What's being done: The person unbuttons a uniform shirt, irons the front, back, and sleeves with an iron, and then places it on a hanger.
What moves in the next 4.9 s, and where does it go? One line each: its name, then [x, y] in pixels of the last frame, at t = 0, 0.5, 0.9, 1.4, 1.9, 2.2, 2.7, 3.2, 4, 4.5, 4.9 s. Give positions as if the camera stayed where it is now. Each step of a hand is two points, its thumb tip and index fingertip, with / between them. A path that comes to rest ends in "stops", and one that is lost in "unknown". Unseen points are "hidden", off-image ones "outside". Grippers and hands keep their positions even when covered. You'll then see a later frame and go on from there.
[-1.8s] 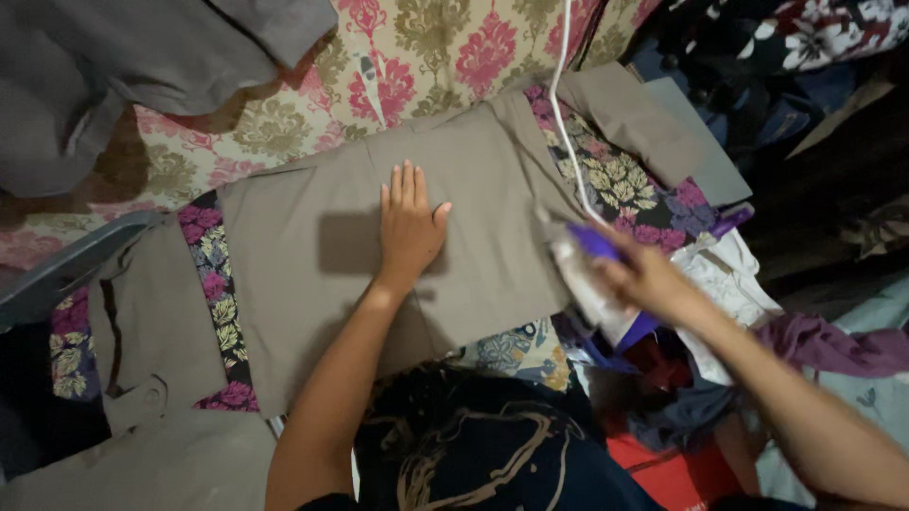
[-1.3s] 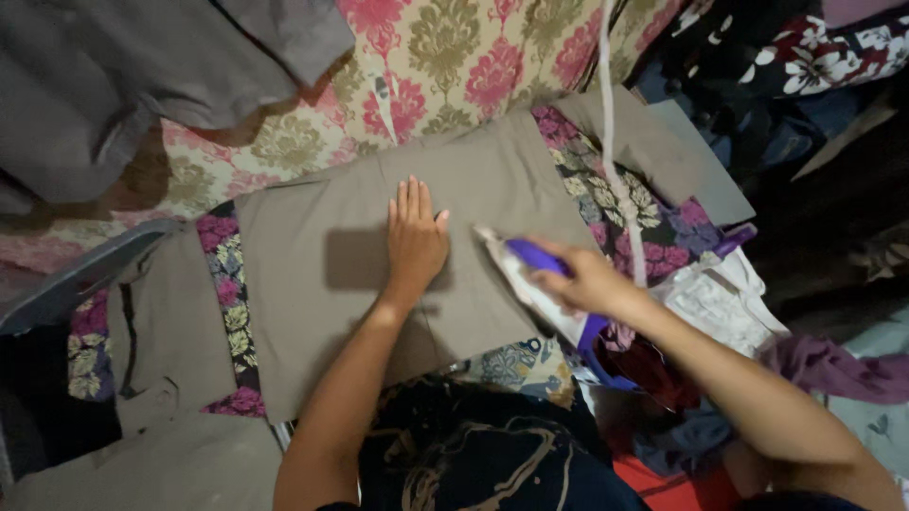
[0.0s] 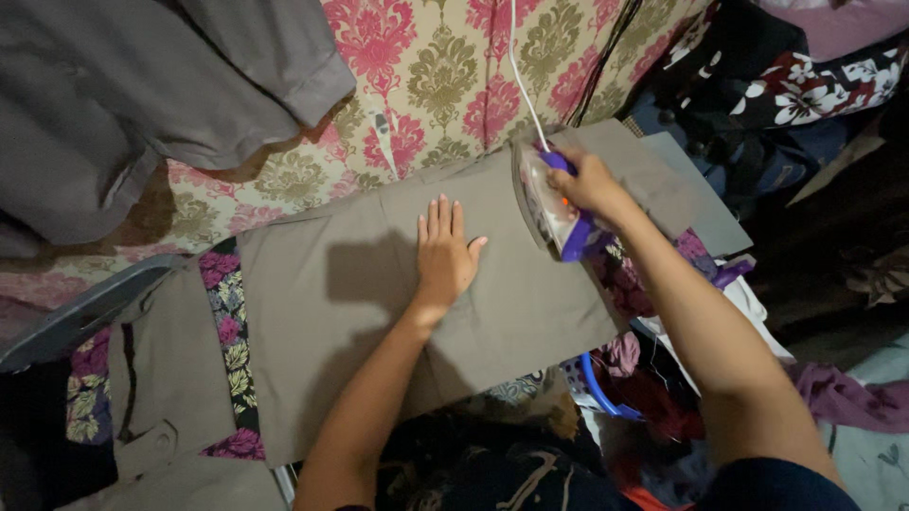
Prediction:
purple and white iron: [551, 203] [702, 193] [724, 165] [711, 166] [672, 208] stops
khaki uniform shirt with badges: [415, 305] [415, 305] [415, 305] [404, 288] [409, 312] [448, 343] [425, 325] [390, 298] [414, 314] [334, 195] [227, 176]
left hand: [484, 240]/[455, 202] [513, 228]/[489, 189] [557, 211]/[563, 174] [569, 116]/[584, 101] [467, 194]/[478, 178] [289, 226]/[270, 239] [262, 238]/[248, 248] [153, 315]/[155, 294] [283, 239]/[264, 224] outside unknown
right hand: [550, 177]/[546, 150] [702, 190]/[714, 157] [722, 158]/[737, 133] [700, 168]/[703, 148] [552, 152]/[555, 141] [506, 166]/[520, 168] [498, 144]/[488, 123] [607, 206]/[597, 167] [500, 207]/[514, 196] outside unknown

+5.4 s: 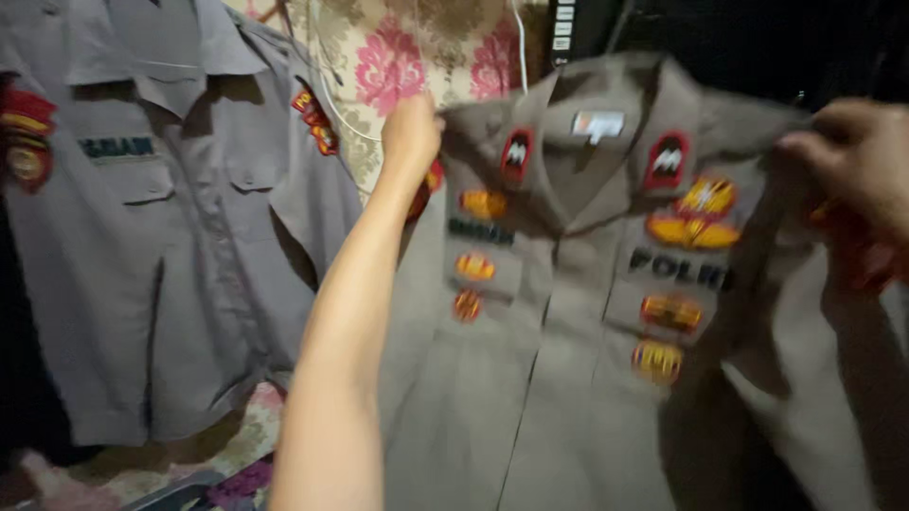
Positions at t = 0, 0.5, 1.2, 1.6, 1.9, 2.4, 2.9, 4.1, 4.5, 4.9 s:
khaki uniform shirt with badges: [554, 348] [635, 378] outside outside outside outside stops
right hand: [758, 166]/[774, 160] [743, 424]/[752, 407] outside outside outside outside outside/[680, 505] outside outside outside

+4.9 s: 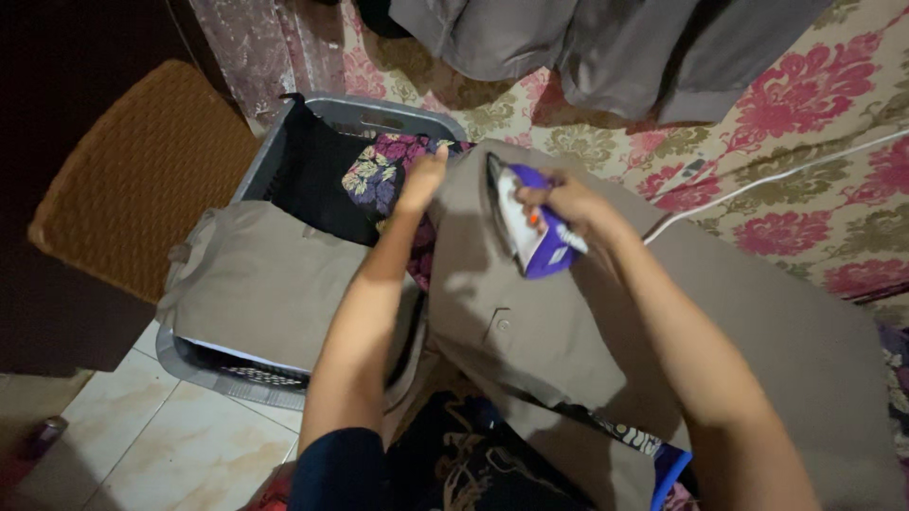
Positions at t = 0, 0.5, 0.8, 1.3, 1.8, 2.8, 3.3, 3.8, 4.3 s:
purple and white iron: [530, 219] [528, 228] [633, 297] [805, 357] outside outside [709, 299] [786, 292] outside
left hand: [447, 147]/[439, 166] [457, 164]/[450, 169] [455, 174]/[447, 167] [553, 224]/[544, 192] [544, 226]/[539, 189] [614, 266]/[606, 227] [534, 195]/[526, 173] [553, 205]/[538, 176] [683, 259]/[669, 217]
right hand: [523, 197]/[526, 183] [513, 211]/[513, 201] [583, 286]/[582, 256] [674, 349]/[665, 308] [843, 477]/[840, 433] outside [632, 270]/[639, 239] [706, 268]/[721, 243] [888, 390]/[892, 369]

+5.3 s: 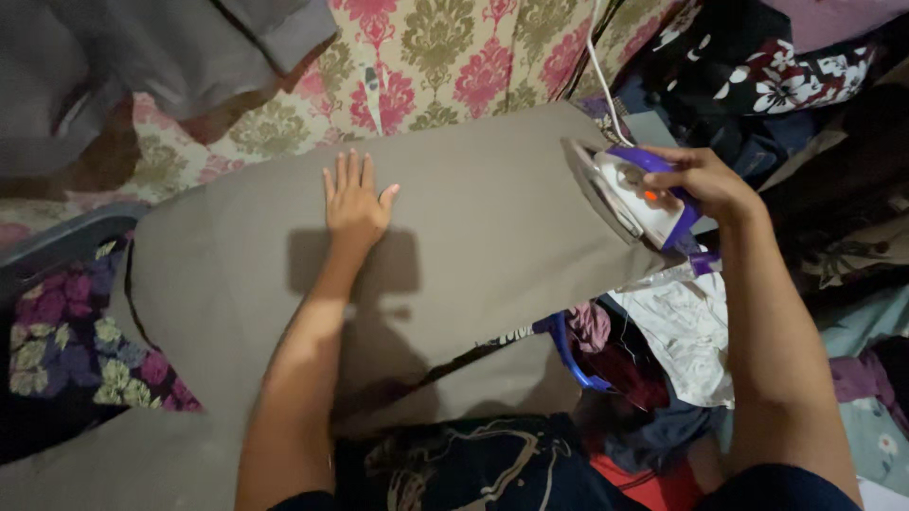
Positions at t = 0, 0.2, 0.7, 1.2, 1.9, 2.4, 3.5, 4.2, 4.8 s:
purple and white iron: [639, 197] [583, 255] [429, 323] [637, 232] [279, 225] [213, 217] [228, 338] [235, 265] [223, 255]
left hand: [395, 190]/[364, 156] [372, 226]/[354, 189] [306, 274]/[282, 238] [334, 262]/[307, 227] [140, 248]/[102, 244] [134, 255]/[76, 248] [104, 285]/[125, 299] [141, 286]/[145, 285] [110, 282]/[103, 286]
right hand: [648, 184]/[636, 156] [602, 247]/[565, 220] [435, 312]/[403, 281] [642, 209]/[633, 185] [272, 208]/[254, 187] [178, 201]/[167, 189] [234, 325]/[175, 326] [215, 255]/[190, 233] [200, 248]/[181, 221]

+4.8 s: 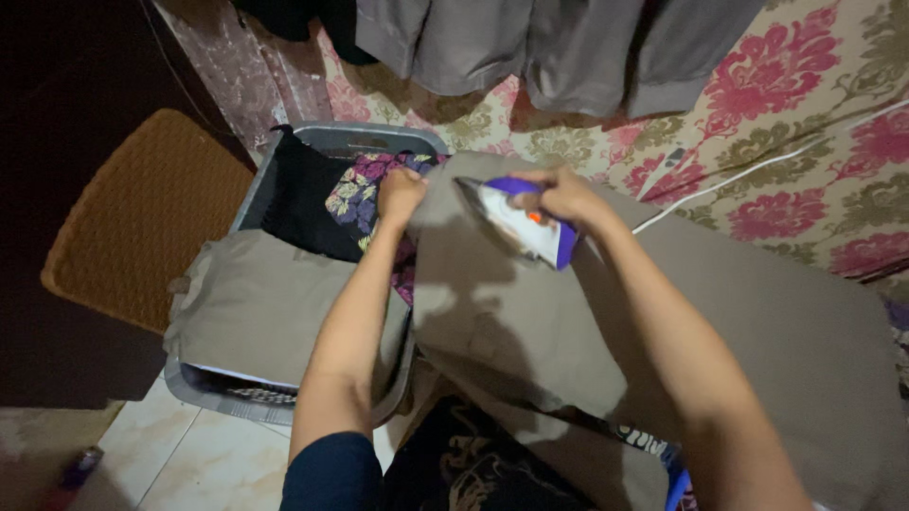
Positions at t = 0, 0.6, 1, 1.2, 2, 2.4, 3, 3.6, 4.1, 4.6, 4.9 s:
purple and white iron: [521, 221] [709, 334] [778, 356] [669, 270] [887, 384] outside outside stops
left hand: [428, 180]/[419, 179] [556, 234]/[549, 199] [554, 227]/[545, 192] [549, 225]/[532, 183] [723, 300]/[722, 252] [720, 297]/[727, 247] [722, 307]/[736, 267] [807, 429]/[817, 393] [824, 471]/[837, 435] [825, 468]/[840, 428] [813, 463]/[831, 428]
right hand: [515, 206]/[513, 180] [719, 318]/[728, 296] [790, 343]/[791, 316] [675, 258]/[674, 231] [904, 355]/outside outside outside outside outside outside outside

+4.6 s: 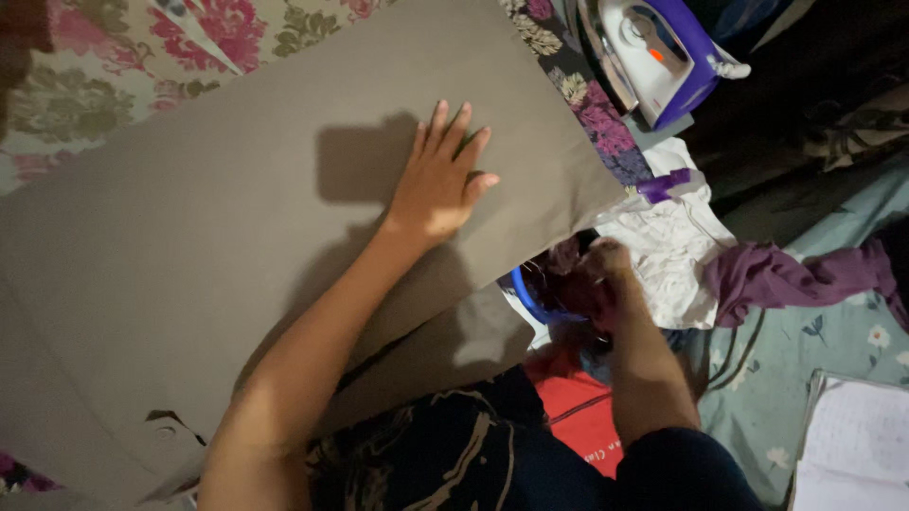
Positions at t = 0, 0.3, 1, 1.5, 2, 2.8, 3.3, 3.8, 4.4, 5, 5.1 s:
khaki uniform shirt with badges: [298, 234] [298, 234] [298, 234] [298, 234] [298, 234] [330, 191] [323, 209] [355, 163] [357, 159] [353, 165] [352, 168]
thin wire hanger: [585, 270] [603, 261] [676, 230] [595, 148] [271, 126] [154, 306] [105, 275] [148, 178] [219, 17] [145, 144] [147, 143]
left hand: [498, 178]/[484, 129] [489, 183]/[478, 136] [489, 185]/[481, 140] [517, 171]/[530, 163] [249, 163]/[256, 155] [21, 314]/[29, 302] outside/[12, 229] [66, 154]/[26, 109] [23, 85]/[12, 83] [1, 83]/outside outside
right hand: [576, 249]/[582, 249] [647, 237]/[640, 232] [753, 195]/[743, 189] [702, 124]/[679, 131] [334, 129]/[303, 123] [98, 321]/[58, 247] [67, 286]/[1, 200] [173, 109]/[99, 31] outside [19, 69]/[6, 89] [15, 68]/[4, 89]

